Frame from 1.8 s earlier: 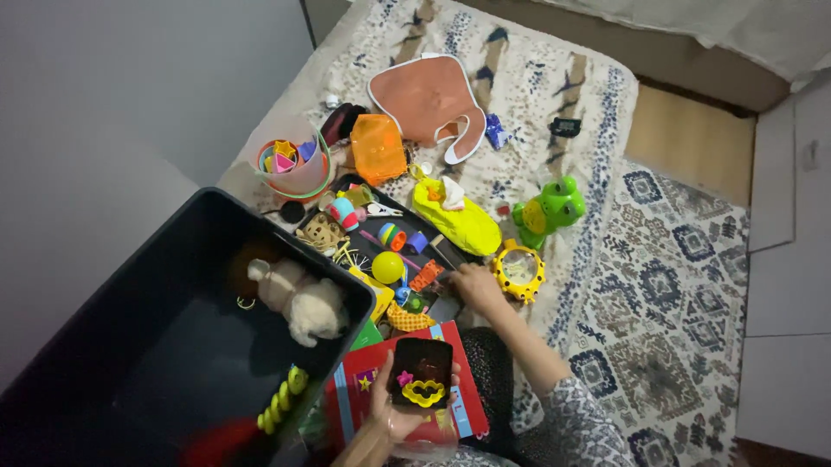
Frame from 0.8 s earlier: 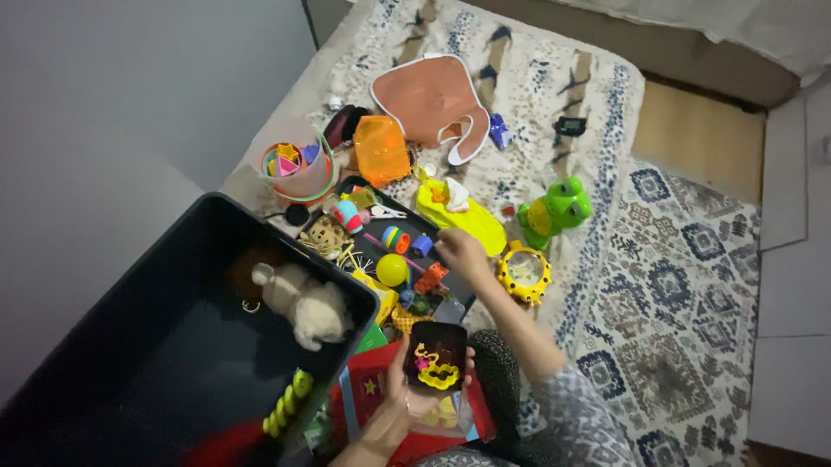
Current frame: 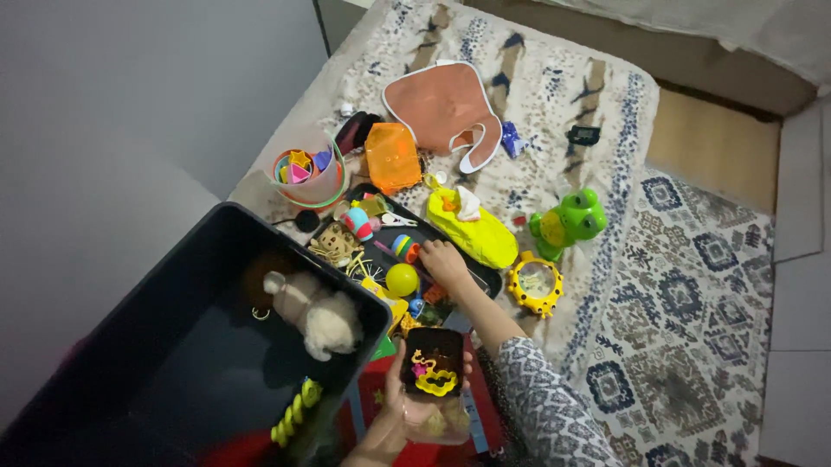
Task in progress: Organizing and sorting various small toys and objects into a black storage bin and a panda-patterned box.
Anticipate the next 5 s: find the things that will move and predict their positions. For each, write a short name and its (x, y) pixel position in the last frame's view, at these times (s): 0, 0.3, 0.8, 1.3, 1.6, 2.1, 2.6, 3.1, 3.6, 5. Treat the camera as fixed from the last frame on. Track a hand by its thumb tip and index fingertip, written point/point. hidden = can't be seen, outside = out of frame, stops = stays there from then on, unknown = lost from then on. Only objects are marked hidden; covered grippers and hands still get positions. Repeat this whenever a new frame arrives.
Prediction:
small black container with clear lid: (432, 363) (429, 363) (429, 362) (447, 350) (450, 345) (444, 337) (452, 356) (451, 340) (446, 343) (435, 401)
neon yellow pouch: (473, 230) (473, 230) (473, 230) (473, 230) (473, 230) (475, 237) (443, 300) (471, 206) stops
small orange toy hair dryer: (449, 204) (449, 204) (449, 204) (449, 204) (449, 204) (462, 227) (476, 254) (492, 285) (439, 332) (425, 391)
small yellow plastic toy piece: hidden hidden hidden (450, 333) (448, 350) (442, 341) (451, 358) (450, 343) (443, 347) hidden
tiny peach plastic toy: (421, 358) (417, 360) (418, 358) (432, 346) (435, 341) (428, 333) (436, 350) (434, 334) hidden hidden
left hand: (400, 338)/(456, 341) (395, 340)/(449, 340) (397, 336)/(452, 337) (413, 328)/(460, 329) (416, 322)/(471, 324) (409, 314)/(467, 316) (415, 330)/(469, 331) (417, 315)/(475, 317) (407, 319)/(466, 316) (396, 371)/(460, 377)
right hand: (427, 260)/(425, 255) (427, 261)/(427, 261) (421, 270)/(423, 262) (458, 317)/(453, 312) (476, 226)/(474, 220) (447, 236)/(442, 226) (417, 318)/(409, 308) (489, 288)/(489, 276) (471, 271)/(471, 259) (403, 352)/(388, 324)

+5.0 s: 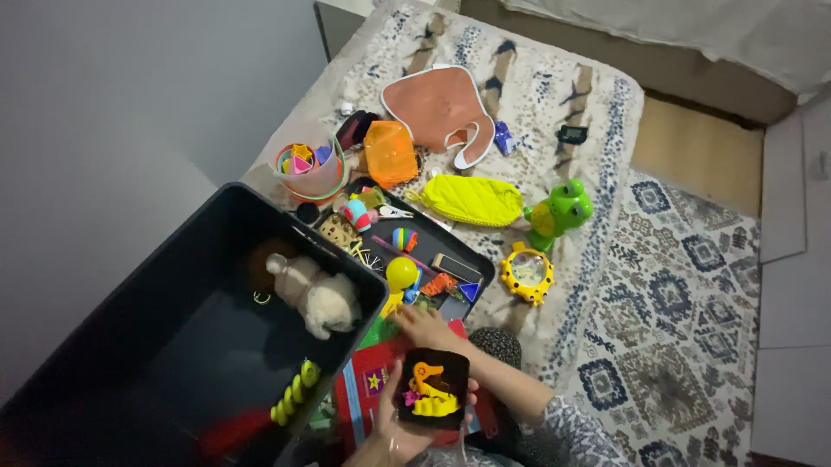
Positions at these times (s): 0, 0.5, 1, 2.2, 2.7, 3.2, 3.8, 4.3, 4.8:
small black container with clear lid: (434, 388) (437, 394) (436, 400) (463, 401) (434, 378) (407, 380) (474, 365) (469, 364) (451, 355)
large dark panda-patterned bin: (188, 337) (188, 337) (202, 339) (423, 192) (423, 185) stops
red coloring book: (396, 392) (396, 392) (396, 392) (396, 392) (396, 392) (396, 392) (400, 381) (377, 406) (374, 420)
green book: (377, 333) (377, 333) (377, 333) (377, 333) (377, 333) (377, 333) (365, 320) (364, 365) (327, 421)
small orange toy hair dryer: (425, 374) (427, 381) (427, 387) (456, 386) (422, 365) (392, 373) (460, 355) (455, 355) (436, 346)
left hand: (397, 359)/(459, 366) (394, 364)/(462, 373) (400, 370)/(464, 380) (431, 361)/(491, 380) (394, 353)/(460, 354) (361, 378)/(404, 360) (363, 339)/(341, 323) (366, 394)/(361, 362) (364, 431)/(349, 416)
right hand: (403, 344)/(389, 317) (394, 294)/(392, 272) (343, 258)/(349, 240) (548, 272)/(545, 252) (541, 294)/(559, 281) (434, 386)/(420, 366) (496, 373)/(482, 355) (490, 373)/(478, 354) (473, 356)/(456, 346)

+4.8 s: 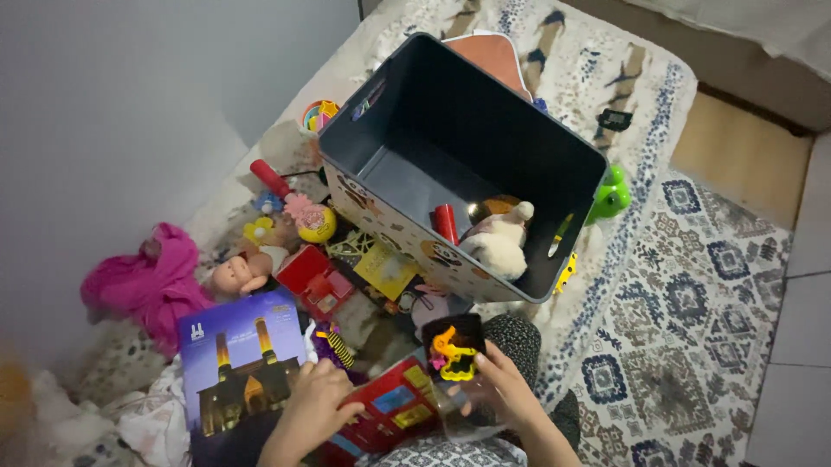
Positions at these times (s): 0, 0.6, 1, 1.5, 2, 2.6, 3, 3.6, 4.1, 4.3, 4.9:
small black container with clear lid: (456, 350) (410, 330) (392, 314) (383, 295) (388, 299) (403, 306) (414, 264) (406, 293) (412, 290) (404, 283) (427, 270)
red coloring book: (380, 411) (229, 413) (255, 400) stops
green book: (319, 410) (289, 441) (177, 429) stops
small orange toy hair dryer: (444, 341) (399, 323) (380, 308) (371, 288) (374, 292) (386, 301) (396, 260) (386, 290) (395, 291) (386, 286) (413, 277)
small tan animal figure: hidden hidden hidden hidden hidden (411, 296) (422, 252) (411, 280) (419, 280) (409, 273) (436, 259)
small red plastic toy: hidden hidden hidden hidden hidden hidden hidden (364, 276) (395, 267) (389, 258) (404, 256)
left hand: (360, 416)/(346, 399) (163, 434)/(126, 419) (371, 301)/(373, 287) (385, 316)/(407, 304) (351, 286)/(368, 289) (367, 281)/(376, 265) (384, 303)/(383, 296) (358, 285)/(344, 275) (323, 261)/(319, 245) (373, 272)/(381, 252) (332, 273)/(338, 259)
right hand: (479, 354)/(461, 342) (431, 332)/(418, 327) (419, 312)/(405, 310) (413, 294)/(398, 284) (413, 297)/(401, 293) (433, 308)/(417, 299) (451, 271)/(426, 259) (437, 296)/(419, 280) (444, 293)/(422, 278) (434, 284)/(415, 271) (467, 269)/(440, 257)

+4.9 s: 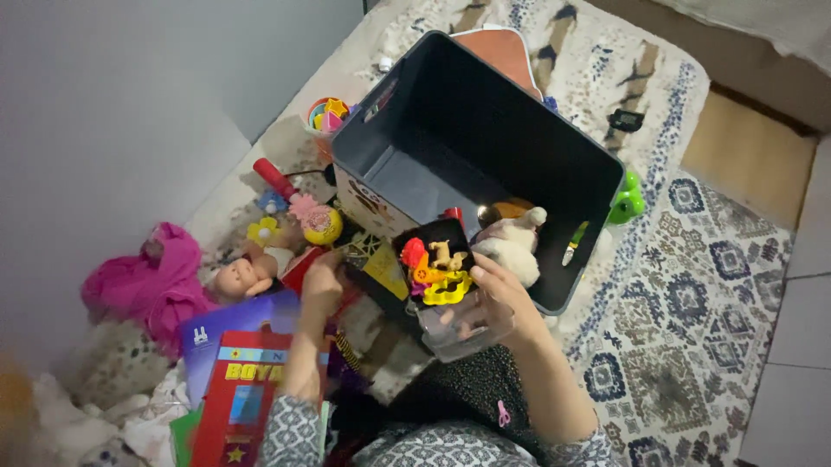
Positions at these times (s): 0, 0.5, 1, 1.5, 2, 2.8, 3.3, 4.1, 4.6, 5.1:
small black container with clear lid: (436, 267) (436, 270) (429, 273) (429, 279) (427, 292) (439, 264) (431, 288) (420, 302) (423, 304) (443, 330)
small orange toy hair dryer: (422, 274) (424, 277) (417, 281) (416, 289) (416, 299) (430, 273) (421, 297) hidden hidden hidden
small tan animal figure: (445, 257) (446, 260) (438, 264) (438, 271) (431, 285) (450, 254) (441, 280) (436, 296) stops
small red plastic toy: (413, 253) (414, 257) (406, 262) (406, 270) (410, 264) (417, 254) (410, 279) (399, 300) (400, 300) (433, 341)
thin purple toy piece: hidden hidden hidden (361, 269) (430, 263) (459, 238) (445, 263) hidden hidden hidden
small round white toy: hidden hidden hidden hidden hidden hidden (359, 265) (421, 285) (420, 279) (457, 321)
left hand: (340, 267)/(346, 252) (351, 258)/(354, 250) (397, 287)/(395, 280) (362, 281)/(359, 271) (412, 270)/(406, 254) (408, 315)/(402, 301) (368, 276)/(352, 253) (402, 276)/(413, 270) (388, 284)/(402, 265) (387, 307)/(432, 290)
right hand: (477, 267)/(450, 254) (477, 271)/(453, 257) (466, 275)/(445, 255) (465, 282)/(442, 267) (454, 293)/(434, 277) (485, 271)/(464, 250) (466, 291)/(444, 274) (463, 297)/(440, 283) (467, 367)/(464, 279) (443, 337)/(455, 276)

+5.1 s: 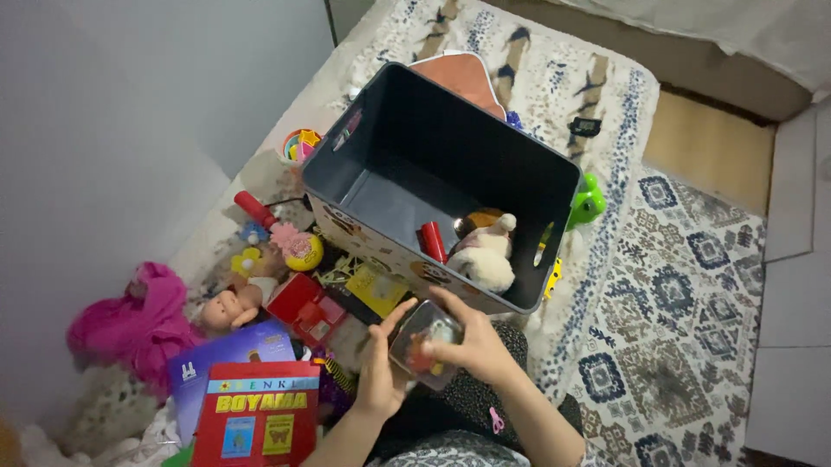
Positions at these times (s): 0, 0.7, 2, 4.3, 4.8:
small black container with clear lid: (427, 344) (435, 334) (376, 288) (259, 409) (259, 409)
large dark panda-patterned bin: (436, 191) (436, 191) (379, 284) (166, 397) (171, 392)
small tan animal figure: (421, 309) (428, 313) (387, 280) hidden hidden
small red plastic toy: (418, 355) (441, 359) (372, 327) hidden hidden
small round white toy: (440, 333) (418, 336) (356, 284) hidden hidden
left hand: (370, 326)/(415, 306) (438, 375)/(413, 311) (367, 310)/(354, 250) unknown
right hand: (425, 351)/(435, 290) (454, 352)/(440, 293) (456, 395)/(449, 374) (368, 448)/(339, 443) (357, 391)/(349, 336)

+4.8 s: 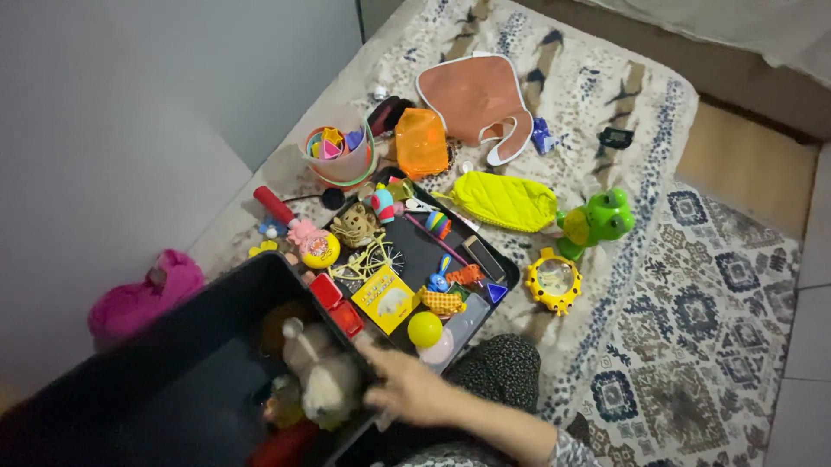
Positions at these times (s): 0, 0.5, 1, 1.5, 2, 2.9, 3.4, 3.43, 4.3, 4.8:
orange-red ridged plastic toy: (465, 275) (455, 281) (437, 281) (470, 261) (441, 304) (441, 360) (432, 371) (434, 372) (417, 348) (415, 344)
blue bunny toy with orange checkered body: (441, 294) (441, 294) (441, 294) (436, 336) (442, 323) stops
flat yellow picture box: (386, 298) (386, 298) (386, 298) (386, 298) (386, 298) (419, 264) (441, 271) stops
right hand: (372, 392)/(367, 337) (462, 285)/(463, 273) (450, 281)/(444, 280) (485, 254)/(477, 249) (452, 287)/(448, 286) (430, 269)/(438, 267) (356, 310)/(350, 301) (354, 307)/(346, 295) (367, 294)/(368, 291) (358, 287)/(358, 280)

